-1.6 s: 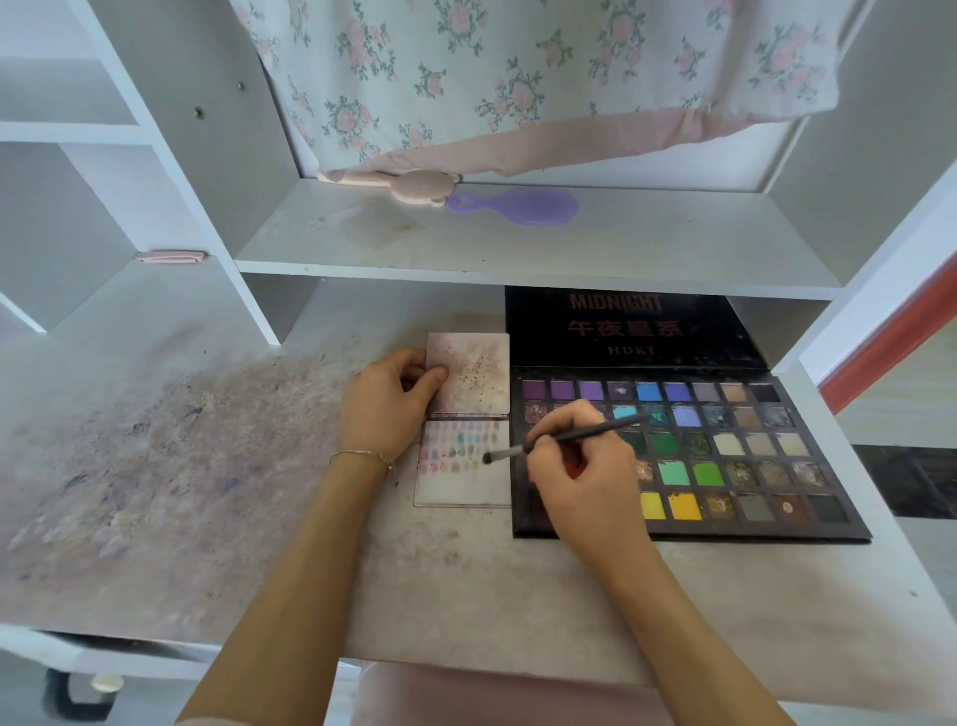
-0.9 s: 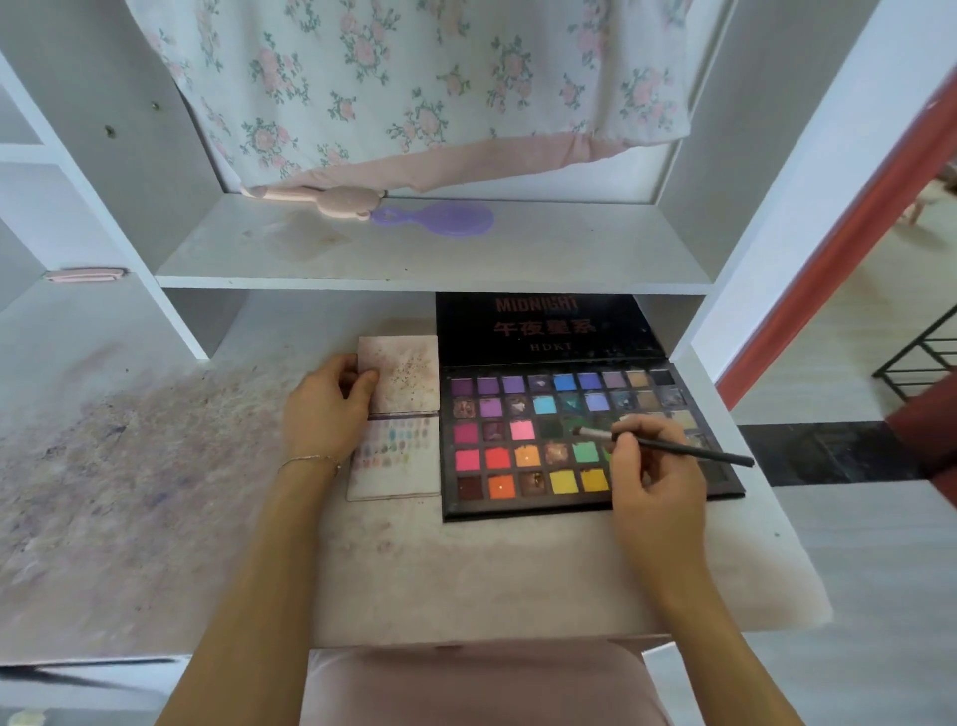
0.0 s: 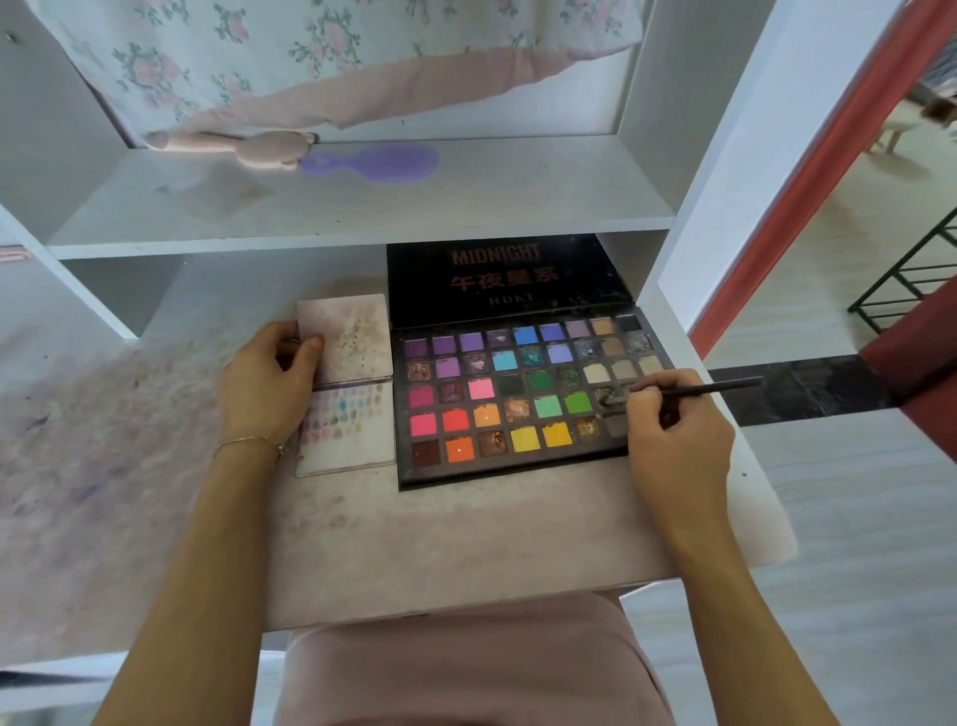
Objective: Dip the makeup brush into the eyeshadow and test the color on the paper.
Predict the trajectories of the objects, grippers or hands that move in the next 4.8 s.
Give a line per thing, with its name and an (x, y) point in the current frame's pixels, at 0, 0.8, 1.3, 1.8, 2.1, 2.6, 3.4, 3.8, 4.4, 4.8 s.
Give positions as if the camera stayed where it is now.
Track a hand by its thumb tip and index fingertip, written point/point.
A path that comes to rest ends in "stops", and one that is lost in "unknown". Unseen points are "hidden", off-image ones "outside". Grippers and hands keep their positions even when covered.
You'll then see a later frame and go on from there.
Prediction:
black makeup brush: (680, 392) (535, 396) (431, 400) (423, 402) (422, 404) (422, 402) (514, 385) (701, 389) (717, 393) (696, 395)
right hand: (637, 384)/(629, 391) (493, 398)/(483, 397) (396, 407)/(384, 406) (390, 411)/(378, 409) (389, 412)/(379, 411) (388, 411)/(377, 409) (480, 376)/(458, 362) (656, 382)/(649, 377) (671, 384)/(664, 390) (647, 388)/(640, 383)

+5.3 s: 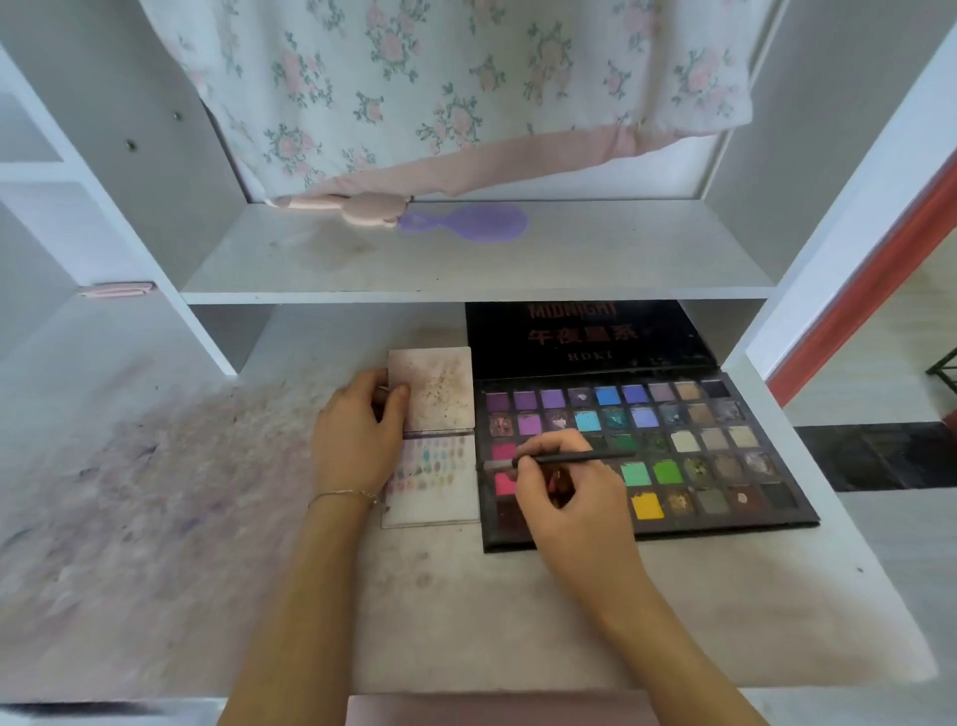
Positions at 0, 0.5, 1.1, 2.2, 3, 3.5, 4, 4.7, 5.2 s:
black makeup brush: (556, 458) (519, 462) (519, 464) (717, 506) (813, 503) (815, 509) (616, 493) (527, 480) (528, 480)
right hand: (514, 457)/(512, 466) (482, 465)/(482, 469) (481, 469)/(480, 470) (675, 467)/(666, 450) (772, 477)/(770, 465) (767, 477)/(763, 464) (574, 478)/(556, 462) (494, 477)/(480, 475) (491, 479)/(480, 477)

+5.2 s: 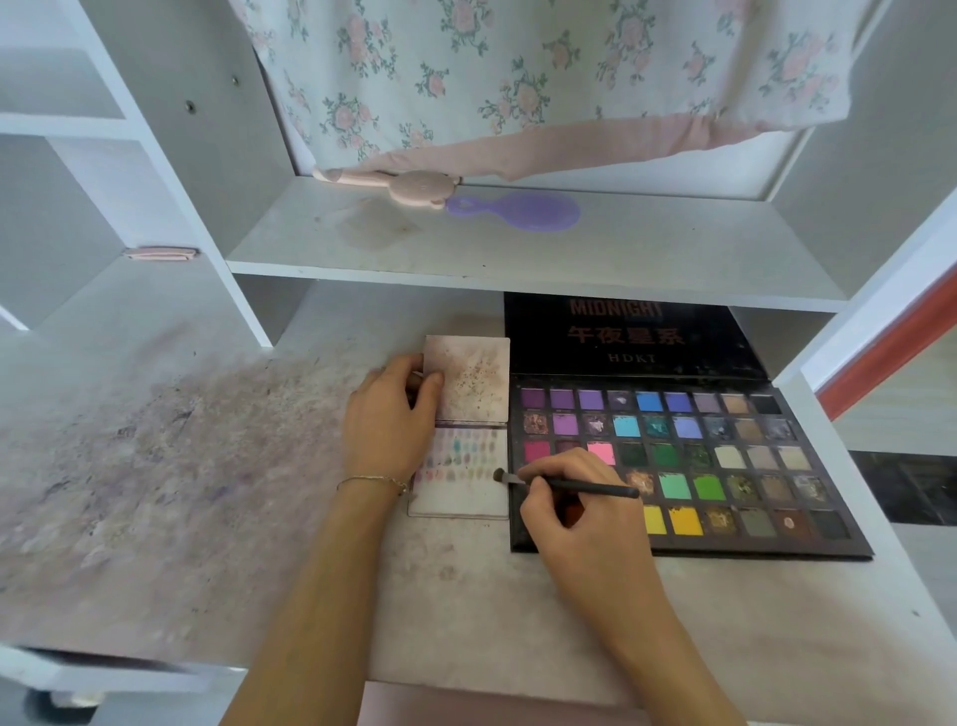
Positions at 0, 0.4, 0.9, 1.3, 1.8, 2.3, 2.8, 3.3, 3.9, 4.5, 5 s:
black makeup brush: (565, 484) (560, 481) (666, 483) (637, 491) (639, 501) (646, 496) (505, 462) (480, 475) (477, 478) (491, 466) (628, 457)
left hand: (434, 367)/(430, 367) (434, 365)/(431, 363) (435, 365)/(431, 367) (435, 367)/(431, 364) (436, 366)/(432, 364) (439, 369)/(435, 375) (439, 380)/(441, 362) (442, 392)/(435, 376) stops
right hand: (526, 478)/(515, 475) (521, 476)/(510, 474) (610, 465)/(593, 447) (589, 487)/(574, 495) (590, 504)/(575, 515) (592, 495)/(583, 507) (463, 462)/(460, 468) (441, 480)/(441, 491) (438, 482)/(437, 490) (452, 461)/(435, 449) (582, 446)/(555, 450)

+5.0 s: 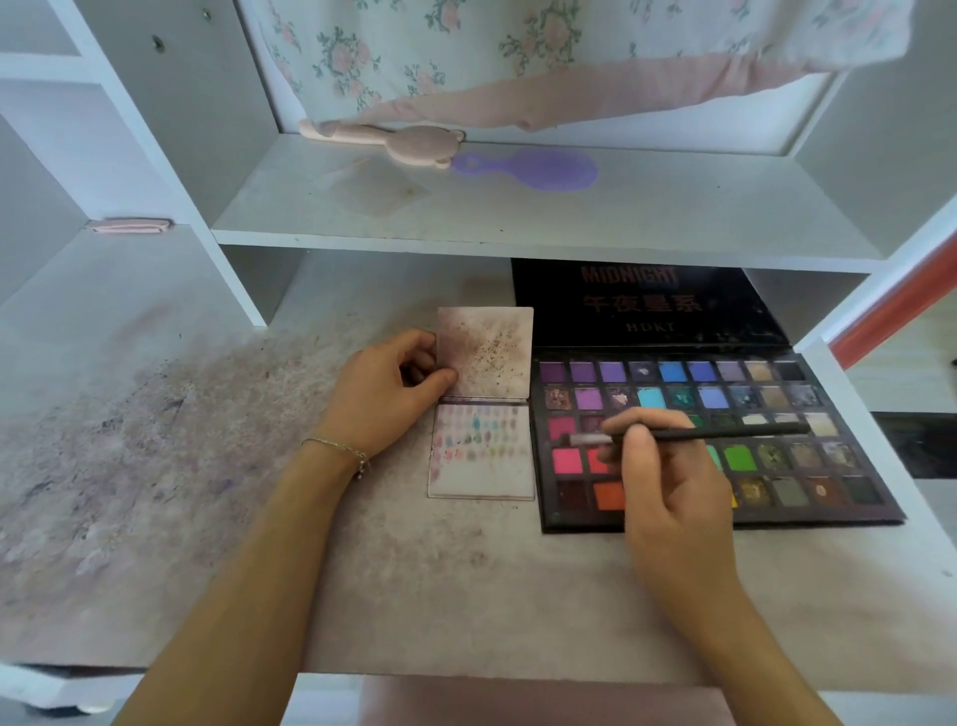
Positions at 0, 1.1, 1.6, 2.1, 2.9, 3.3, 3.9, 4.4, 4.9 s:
black makeup brush: (682, 434) (694, 452) (564, 447) (510, 451) (507, 453) (509, 449) (680, 439) (765, 470) (754, 473)
right hand: (628, 423)/(600, 429) (654, 453)/(627, 478) (520, 447)/(496, 455) (475, 449)/(457, 450) (472, 456)/(459, 461) (470, 452)/(457, 455) (616, 431)/(598, 433) (698, 466)/(688, 473) (697, 470)/(677, 482)

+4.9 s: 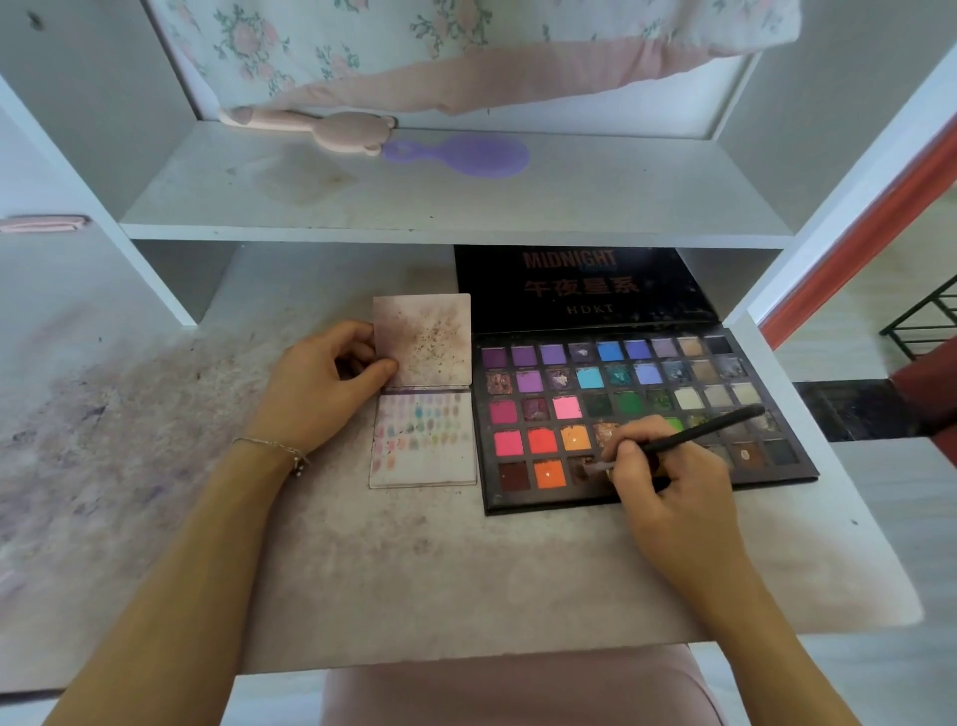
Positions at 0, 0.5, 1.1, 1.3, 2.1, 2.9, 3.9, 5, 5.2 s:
black makeup brush: (671, 442) (560, 434) (467, 441) (463, 444) (459, 442) (506, 430) (731, 469) (537, 417) (504, 424)
right hand: (622, 443)/(604, 455) (501, 429)/(495, 436) (413, 446)/(407, 450) (411, 451)/(405, 455) (413, 444)/(404, 446) (452, 412)/(434, 397) (660, 451)/(652, 456) (485, 417)/(489, 421) (462, 417)/(458, 421)

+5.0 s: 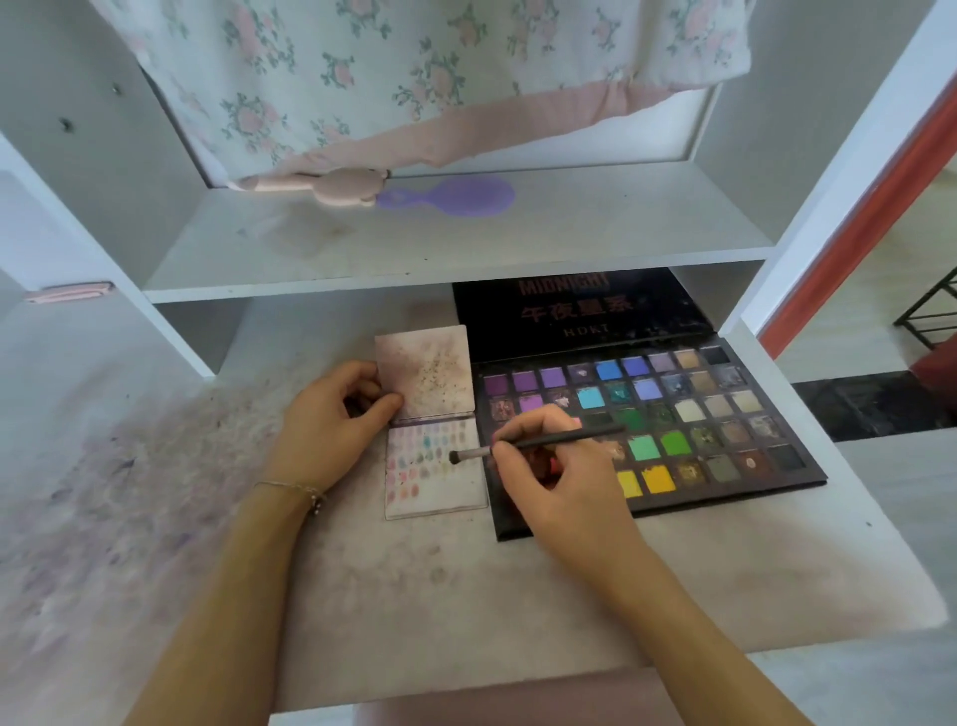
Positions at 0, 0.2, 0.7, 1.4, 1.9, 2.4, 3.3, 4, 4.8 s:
black makeup brush: (537, 442) (506, 451) (490, 458) (493, 460) (501, 447) (561, 445) (734, 444) (750, 443) (498, 442)
right hand: (488, 444)/(491, 449) (465, 447)/(461, 451) (453, 456)/(456, 467) (455, 457)/(459, 470) (464, 439)/(459, 449) (515, 437)/(494, 425) (684, 445)/(674, 466) (695, 439)/(685, 462) (455, 451)/(446, 450)

